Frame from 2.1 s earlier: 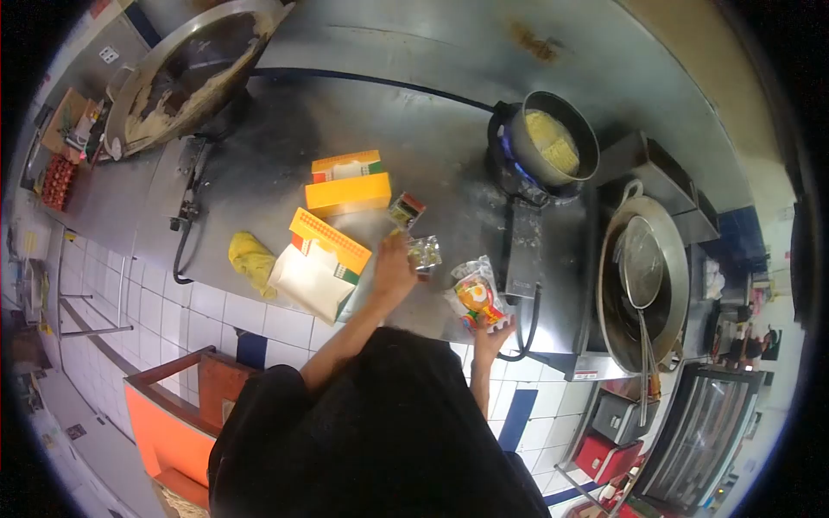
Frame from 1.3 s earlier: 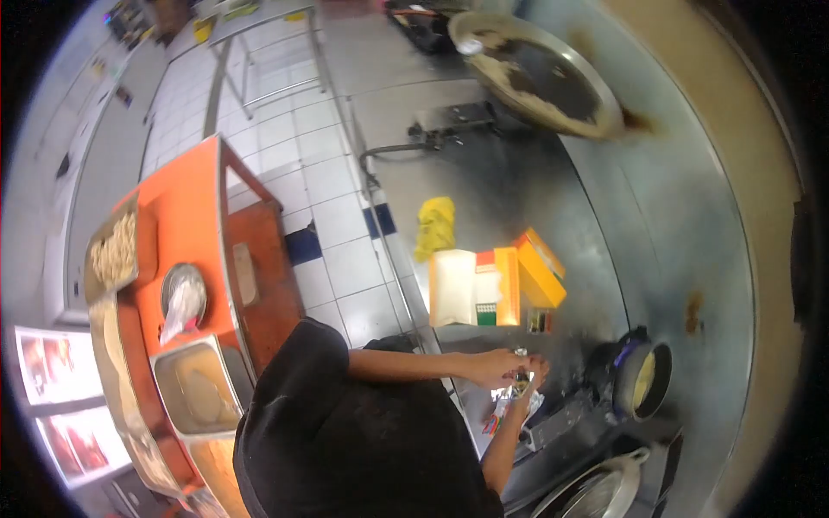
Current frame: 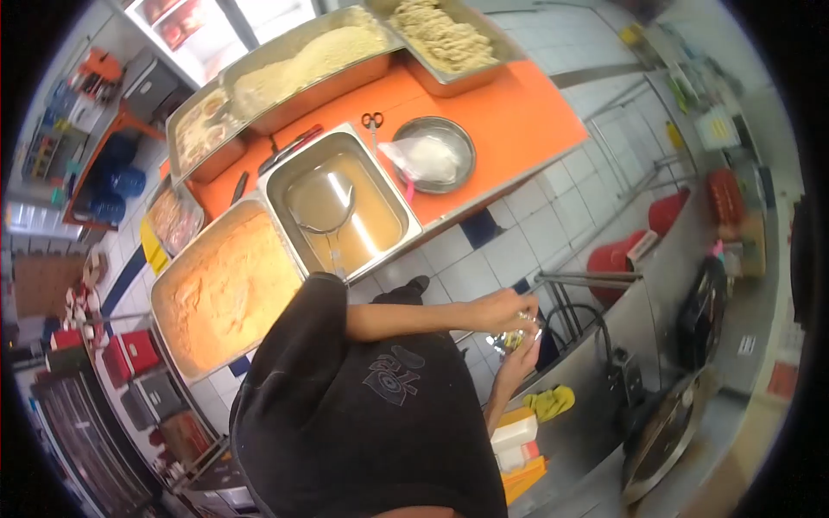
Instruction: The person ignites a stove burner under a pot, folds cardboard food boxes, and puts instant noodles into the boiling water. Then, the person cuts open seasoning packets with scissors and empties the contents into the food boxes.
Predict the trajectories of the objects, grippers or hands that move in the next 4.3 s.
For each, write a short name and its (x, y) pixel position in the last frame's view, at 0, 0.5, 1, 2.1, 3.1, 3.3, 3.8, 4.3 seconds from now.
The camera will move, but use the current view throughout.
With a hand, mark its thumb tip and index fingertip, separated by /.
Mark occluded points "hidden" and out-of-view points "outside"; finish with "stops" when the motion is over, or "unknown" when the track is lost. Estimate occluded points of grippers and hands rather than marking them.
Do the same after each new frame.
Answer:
silver foil seasoning packets: (513, 335) (537, 244) (564, 162) (529, 101) (556, 143) (553, 167) (522, 389) (497, 443)
black-handled scissors: (373, 128) (373, 128) (373, 128) (372, 107) (553, 154) (547, 183) (504, 408) (490, 451)
left hand: (532, 328)/(529, 317) (540, 200)/(533, 195) (555, 143)/(550, 152) (384, 114)/(371, 114) (563, 135)/(537, 125) (559, 165)/(533, 161) (517, 383)/(505, 399) (488, 445)/(482, 455)
right hand: (534, 335)/(524, 327) (551, 233)/(546, 245) (570, 154)/(563, 162) (533, 90)/(531, 93) (540, 137)/(535, 140) (540, 161)/(531, 157) (518, 379)/(512, 379) (480, 446)/(479, 446)

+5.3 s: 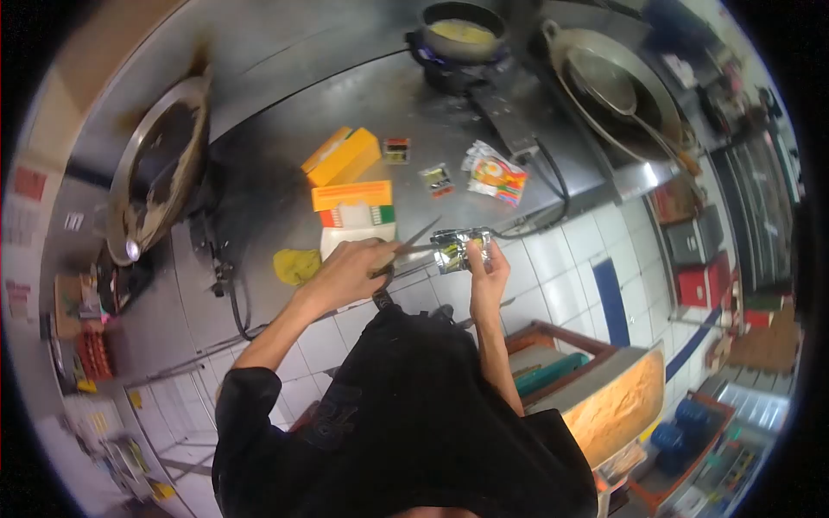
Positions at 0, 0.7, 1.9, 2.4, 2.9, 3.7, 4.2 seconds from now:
silver foil seasoning packets: (459, 250) (306, 225) (275, 230) (264, 228) (268, 223) (276, 231) (347, 240)
black-handled scissors: (402, 250) (302, 243) (286, 243) (275, 241) (283, 223) (271, 247) (265, 239)
left hand: (384, 273)/(397, 243) (258, 261)/(267, 237) (248, 255)/(255, 236) (246, 248)/(249, 230) (254, 243)/(255, 234) (265, 247)/(263, 238) (348, 253)/(342, 238)
right hand: (472, 242)/(468, 240) (315, 214)/(315, 211) (281, 220)/(283, 221) (267, 220)/(268, 217) (270, 215)/(272, 215) (286, 217)/(287, 222) (364, 235)/(358, 231)

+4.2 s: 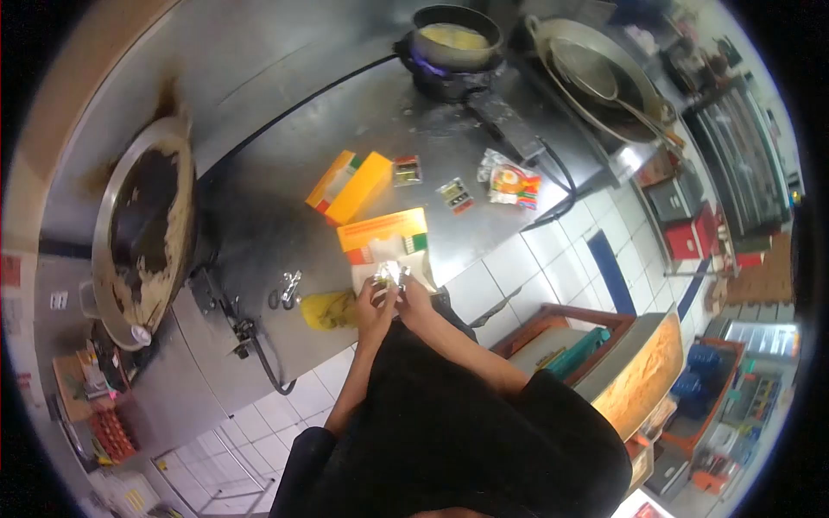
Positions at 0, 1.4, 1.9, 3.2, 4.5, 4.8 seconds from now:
silver foil seasoning packets: (387, 278) (399, 273) (400, 274) (395, 271) (390, 282) (440, 250)
colorful instant noodle wrapper: (513, 184) (513, 184) (513, 184) (513, 184) (486, 205) (463, 232)
left hand: (393, 291)/(382, 277) (393, 274)/(392, 265) (390, 274)/(387, 268) (386, 274)/(388, 266) (382, 277)/(382, 270) (430, 249)/(432, 239)
right hand: (404, 269)/(395, 266) (407, 266)/(404, 264) (403, 272)/(404, 269) (408, 271)/(398, 264) (490, 210)/(494, 213) (480, 227)/(484, 232)

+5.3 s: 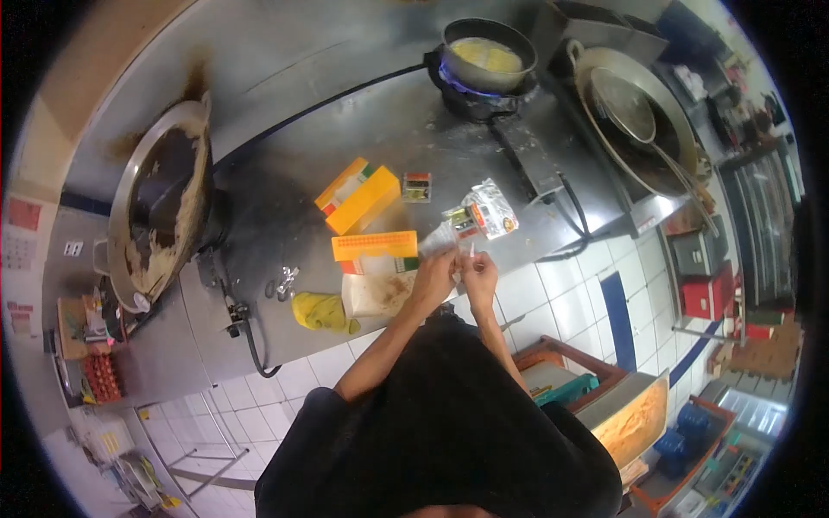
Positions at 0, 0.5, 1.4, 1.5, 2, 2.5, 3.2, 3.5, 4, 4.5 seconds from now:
clear oil and sauce sachet: (416, 188) (428, 189) (420, 201) (416, 215) (376, 259) (369, 273) (406, 278) (382, 271) (359, 276) (356, 278)
clear oil and sauce sachet: (462, 221) (462, 215) (453, 216) (434, 221) (382, 261) (374, 274) (408, 281) (388, 272) (366, 276) (363, 276)
left hand: (452, 265)/(454, 257) (430, 176)/(431, 170) (421, 217)/(421, 202) (411, 235)/(411, 210) (372, 260)/(361, 242) (366, 266)/(363, 264) (396, 275)/(389, 275) (369, 268)/(363, 262) stops
right hand: (463, 257)/(465, 265) (472, 224)/(481, 220) (467, 219)/(466, 214) (445, 227)/(441, 223) (391, 260)/(383, 255) (381, 265)/(378, 264) (431, 262)/(425, 257) (400, 261)/(398, 258) (376, 265)/(375, 253) (372, 268)/(373, 266)

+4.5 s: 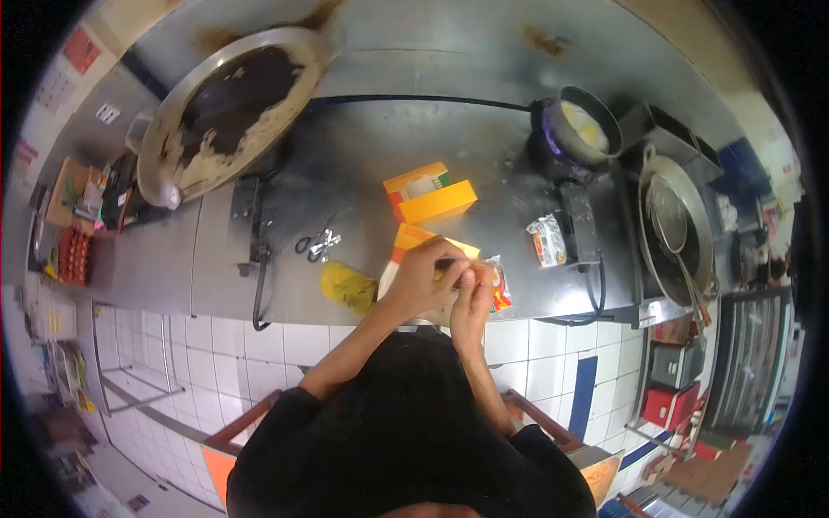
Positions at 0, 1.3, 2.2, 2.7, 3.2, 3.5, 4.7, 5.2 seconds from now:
black-handled scissors: (315, 240) (313, 245) (323, 226) (360, 235) (321, 242) (322, 241) (336, 241) (344, 238)
clear oil and sauce sachet: (451, 269) (428, 266) (385, 257) (372, 260) (369, 250) (371, 252) (366, 250) (371, 244)
clear oil and sauce sachet: (453, 271) (431, 267) (388, 258) (375, 261) (371, 251) (374, 253) (370, 250) (374, 245)
left hand: (464, 264)/(460, 259) (307, 250)/(302, 239) (332, 253)/(325, 225) (364, 254)/(359, 230) (293, 267)/(313, 237) (292, 264)/(310, 237) (307, 257)/(326, 236) (312, 252)/(332, 231)
right hand: (466, 267)/(462, 265) (450, 252)/(445, 257) (408, 243)/(405, 248) (389, 250)/(387, 253) (392, 239)/(390, 237) (394, 240)/(391, 239) (388, 239)/(389, 234) (390, 239)/(391, 230)

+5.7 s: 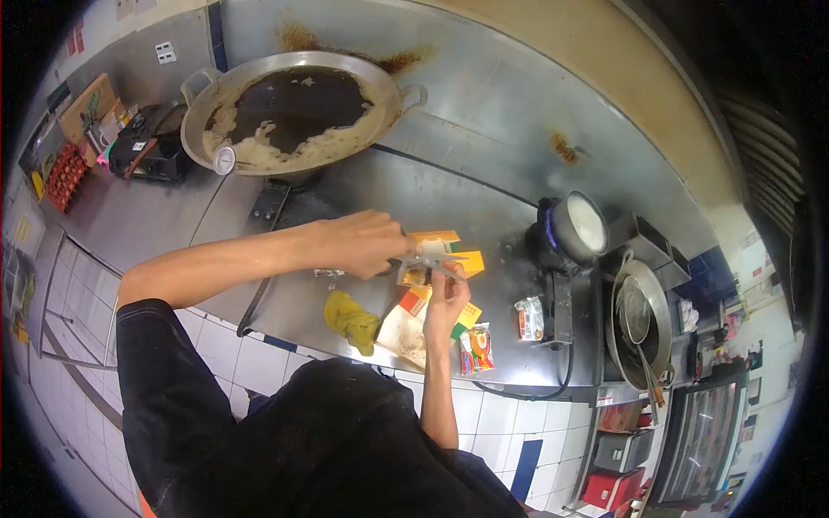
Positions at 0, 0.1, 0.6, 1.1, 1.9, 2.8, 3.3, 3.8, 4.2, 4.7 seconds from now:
black-handled scissors: (414, 258) (413, 257) (411, 252) (405, 247) (369, 289) stops
clear oil and sauce sachet: (421, 271) (419, 269) (422, 261) (410, 254) (589, 387) (625, 404) (617, 390) (616, 375) (616, 375) (620, 386)
clear oil and sauce sachet: (424, 272) (421, 270) (425, 262) (412, 256) (590, 389) (626, 406) (618, 391) (617, 376) (617, 376) (621, 387)
left hand: (381, 258)/(400, 249) (382, 256)/(399, 248) (386, 249)/(403, 238) (396, 246)/(417, 228) (546, 354)/(544, 354) (561, 351)/(556, 353) (534, 409)/(529, 409) (499, 398)/(494, 397) (525, 389)/(521, 392) (556, 348)/(558, 351)
right hand: (440, 268)/(439, 262) (437, 265)/(436, 260) (426, 258)/(427, 252) (415, 256)/(415, 252) (595, 395)/(596, 393) (631, 409)/(630, 408) (625, 393)/(623, 391) (624, 377)/(622, 376) (625, 377)/(623, 376) (631, 389)/(628, 389)

